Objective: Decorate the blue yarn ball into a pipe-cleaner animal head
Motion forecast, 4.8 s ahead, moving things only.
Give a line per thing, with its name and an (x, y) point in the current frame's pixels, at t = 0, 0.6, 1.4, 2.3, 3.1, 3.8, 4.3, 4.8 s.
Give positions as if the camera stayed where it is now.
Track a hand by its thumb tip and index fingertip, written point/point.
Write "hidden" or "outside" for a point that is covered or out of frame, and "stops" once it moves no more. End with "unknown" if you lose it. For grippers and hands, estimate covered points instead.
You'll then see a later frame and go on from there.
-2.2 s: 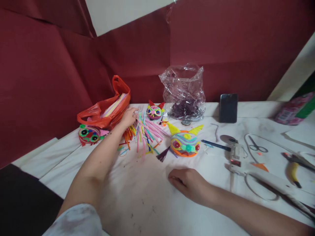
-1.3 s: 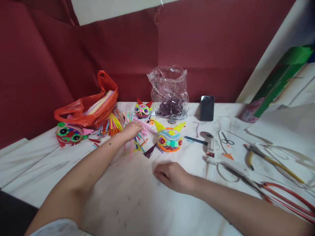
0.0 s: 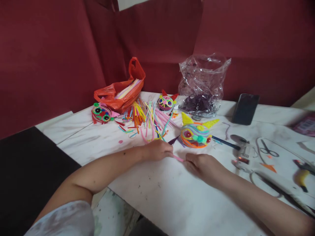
pink pipe cleaner: (176, 158) (174, 134) (171, 134) (164, 149) (156, 183) (153, 195) (151, 194) (149, 200)
left hand: (174, 155)/(168, 158) (162, 135)/(163, 134) (165, 136)/(163, 136) (163, 152)/(155, 160) (187, 159)/(182, 166) (186, 161)/(180, 163) (188, 159)/(182, 161) (184, 165)/(178, 166)
right hand: (186, 161)/(189, 168) (209, 139)/(222, 148) (216, 132)/(222, 141) (215, 127)/(216, 142) (189, 149)/(187, 155) (184, 154)/(186, 161) (185, 152)/(184, 157) (185, 161)/(185, 169)

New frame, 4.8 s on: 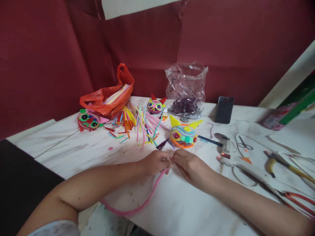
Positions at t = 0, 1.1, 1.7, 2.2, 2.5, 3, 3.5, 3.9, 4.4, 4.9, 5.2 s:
pink pipe cleaner: (141, 207) (140, 204) (138, 205) (137, 201) (137, 198) (137, 198) (139, 193) (138, 190) stops
left hand: (174, 166)/(169, 168) (175, 161)/(171, 164) (174, 161)/(171, 162) (174, 162)/(169, 161) (176, 161)/(172, 163) (173, 164)/(169, 166) (175, 157)/(171, 159) (173, 159)/(169, 159) (173, 154)/(168, 157) (170, 160)/(169, 163) (170, 155)/(168, 157)
right hand: (174, 162)/(175, 170) (175, 156)/(175, 162) (172, 157)/(172, 161) (171, 158)/(172, 161) (172, 157)/(173, 162) (174, 160)/(174, 166) (172, 154)/(173, 157) (174, 156)/(175, 161) (171, 155)/(170, 155) (175, 159)/(174, 165) (171, 154)/(171, 157)

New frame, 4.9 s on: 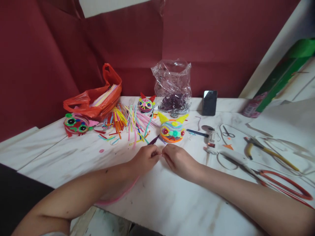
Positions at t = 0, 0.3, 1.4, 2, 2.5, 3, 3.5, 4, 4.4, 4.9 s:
pink pipe cleaner: (131, 187) (131, 187) (132, 183) (132, 182) (130, 183) (133, 180) (128, 183) (133, 181) (133, 182) (136, 180)
left hand: (160, 156)/(159, 159) (160, 151)/(158, 154) (162, 153)/(159, 155) (160, 148)/(157, 151) (159, 154)/(158, 157) (159, 147)/(156, 150) (159, 155)/(158, 159) (158, 150)/(157, 154) (160, 156)/(159, 159) (163, 151)/(160, 154)
right hand: (164, 154)/(164, 160) (160, 150)/(161, 153) (163, 150)/(164, 155) (160, 150)/(159, 152) (163, 153)/(163, 158) (160, 149)/(160, 151) (164, 156)/(165, 161) (161, 150)/(163, 155) (165, 155)/(165, 160) (163, 149)/(164, 155)

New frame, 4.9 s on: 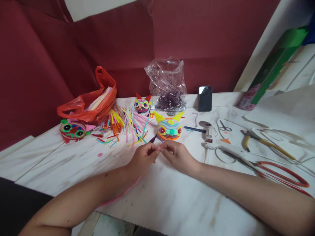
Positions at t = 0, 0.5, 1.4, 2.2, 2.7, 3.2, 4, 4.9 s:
pink pipe cleaner: (135, 182) (131, 184) (130, 186) (129, 185) (131, 189) (133, 191) (134, 187) (134, 182)
right hand: (160, 149)/(161, 154) (162, 153)/(160, 158) (160, 154)/(160, 159) (161, 154)/(161, 158) (160, 157)/(164, 158) (159, 155)/(162, 156) (160, 152)/(161, 156) (158, 151)/(162, 155)

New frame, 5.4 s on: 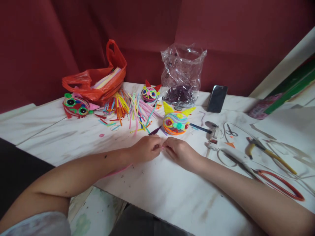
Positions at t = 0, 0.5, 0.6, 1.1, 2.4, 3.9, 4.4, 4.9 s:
pink pipe cleaner: (128, 167) (135, 166) (133, 164) (125, 161) (127, 142) (155, 129) (136, 134) (131, 138)
short purple yarn scrap: (203, 118) (203, 118) (203, 118) (203, 118) (203, 118) (203, 118) (186, 103) (166, 85)
left hand: (161, 148)/(159, 151) (164, 141)/(161, 144) (164, 143)/(160, 146) (161, 149)/(160, 153) (163, 147)/(160, 151) (161, 140)/(157, 142) (159, 147)/(160, 153) (157, 149)/(157, 154)
right hand: (164, 146)/(163, 151) (163, 139)/(164, 144) (163, 139)/(165, 145) (167, 149)/(165, 155) (167, 147)/(168, 153) (159, 139)/(160, 139) (198, 110)/(202, 107) (168, 83)/(167, 83)

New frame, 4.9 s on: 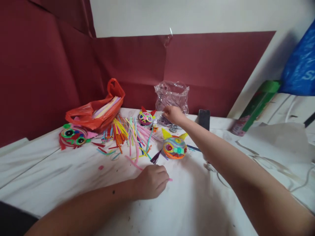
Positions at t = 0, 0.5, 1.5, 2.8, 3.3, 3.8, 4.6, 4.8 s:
pink pipe cleaner: (139, 168) (141, 178) (170, 176) (160, 179) stops
white hot glue gun: (209, 165) (209, 165) (216, 157) (219, 140) stops
left hand: (166, 179)/(166, 185) (174, 174)/(169, 176) (194, 182)/(189, 182) (189, 184)/(188, 190) stops
right hand: (166, 113)/(165, 112) (172, 175)/(171, 175) (228, 164)/(227, 162) (227, 145)/(230, 143) (240, 148)/(240, 144) (235, 150)/(236, 146) (224, 153)/(224, 149) (223, 154)/(222, 149)

